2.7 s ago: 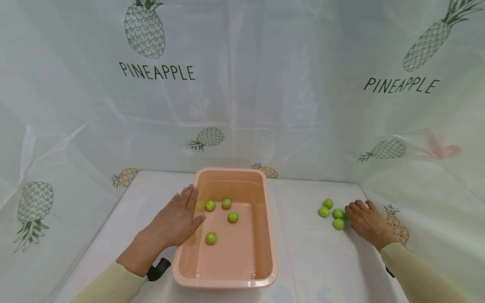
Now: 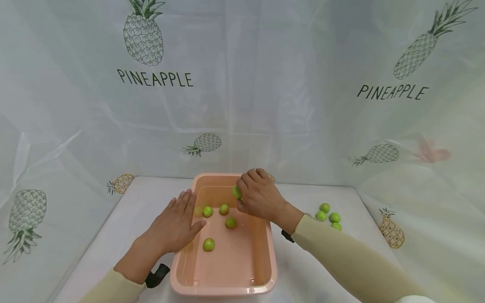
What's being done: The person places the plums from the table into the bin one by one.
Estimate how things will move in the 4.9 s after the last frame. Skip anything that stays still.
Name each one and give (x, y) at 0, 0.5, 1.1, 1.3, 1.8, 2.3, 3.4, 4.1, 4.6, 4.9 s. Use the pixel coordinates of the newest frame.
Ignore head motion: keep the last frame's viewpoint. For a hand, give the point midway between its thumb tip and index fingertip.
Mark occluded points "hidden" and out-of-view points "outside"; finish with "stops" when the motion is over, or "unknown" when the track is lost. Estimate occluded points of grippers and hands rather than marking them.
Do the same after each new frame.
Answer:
green plum: (237, 192) (238, 193) (245, 206) (247, 211) stops
green plum: (336, 226) (336, 226) (336, 226) (336, 226) (336, 226) (336, 226) (335, 227) (334, 224) (327, 219) (320, 215)
right hand: (244, 194) (244, 197) (247, 194) (247, 194) (260, 189) (327, 188) (342, 232) (343, 231) (335, 223) (327, 220)

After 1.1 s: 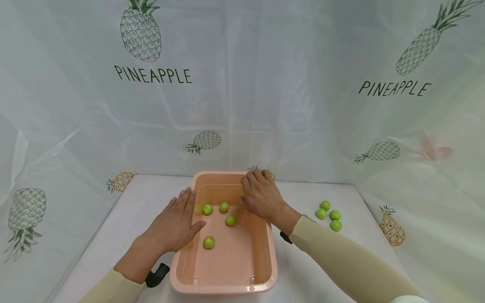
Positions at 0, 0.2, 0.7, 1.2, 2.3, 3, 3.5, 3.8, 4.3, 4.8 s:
green plum: (336, 226) (336, 226) (336, 226) (336, 226) (335, 225) (335, 222) (328, 217) (320, 213) (300, 205) (270, 186)
right hand: (247, 192) (247, 192) (260, 187) (327, 186) (343, 230) (343, 229) (335, 221) (327, 218) (308, 209) (276, 189)

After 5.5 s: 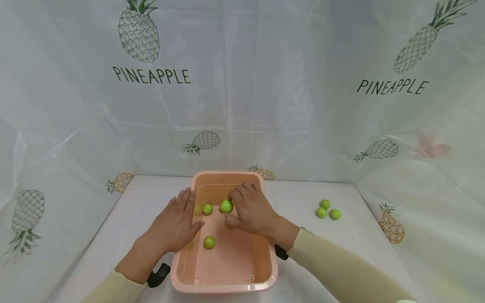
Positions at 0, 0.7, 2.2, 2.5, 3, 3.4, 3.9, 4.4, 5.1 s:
green plum: (226, 206) (224, 213) (221, 238) stops
green plum: (335, 214) (335, 214) (335, 214) (335, 214) (335, 214) (335, 214) (335, 214) (338, 212) (330, 203)
right hand: (230, 210) (227, 215) (235, 207) (260, 189) (316, 194) (340, 208) (342, 217) (347, 218) (336, 209)

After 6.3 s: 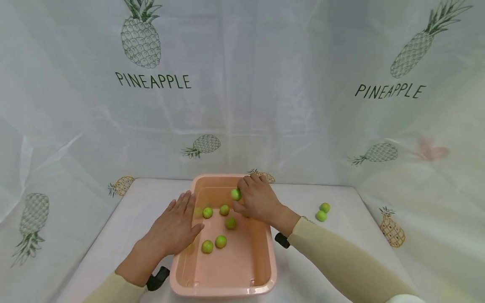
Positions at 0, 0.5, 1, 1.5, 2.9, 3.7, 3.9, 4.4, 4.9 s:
green plum: (236, 194) (237, 195) (233, 214) stops
green plum: (321, 215) (321, 215) (321, 215) (321, 215) (321, 215) (325, 208) (328, 206) (323, 201) (305, 200)
right hand: (240, 197) (241, 199) (245, 197) (248, 192) (329, 217) (333, 210) (336, 208) (330, 205) (312, 201)

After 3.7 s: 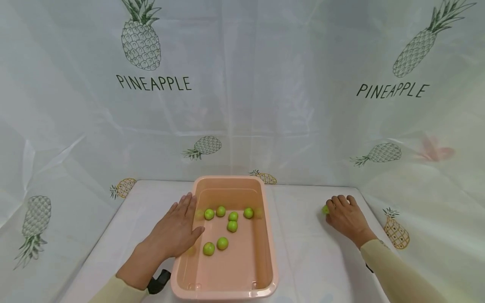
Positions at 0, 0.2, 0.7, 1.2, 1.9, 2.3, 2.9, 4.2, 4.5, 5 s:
green plum: (327, 210) (330, 207) (325, 202) (307, 201) (266, 186) (238, 195) (219, 205) (214, 234) stops
right hand: (335, 212) (339, 209) (332, 206) (314, 203) (271, 189) (242, 198) (222, 209) (224, 204) (238, 196) (279, 180)

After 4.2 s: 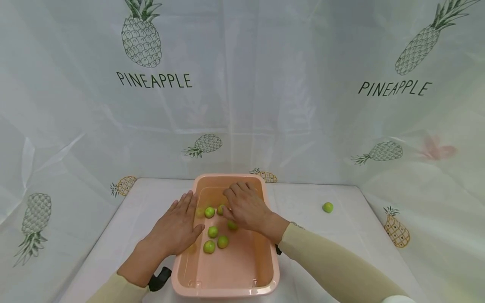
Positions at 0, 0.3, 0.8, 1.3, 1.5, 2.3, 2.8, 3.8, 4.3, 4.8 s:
green plum: (327, 207) (327, 207) (327, 207) hidden hidden hidden hidden hidden (318, 194) (301, 191)
right hand: (225, 202) (239, 194) (280, 179) (322, 187) (330, 196) (334, 209) (335, 209) (343, 207) (325, 200) (308, 195)

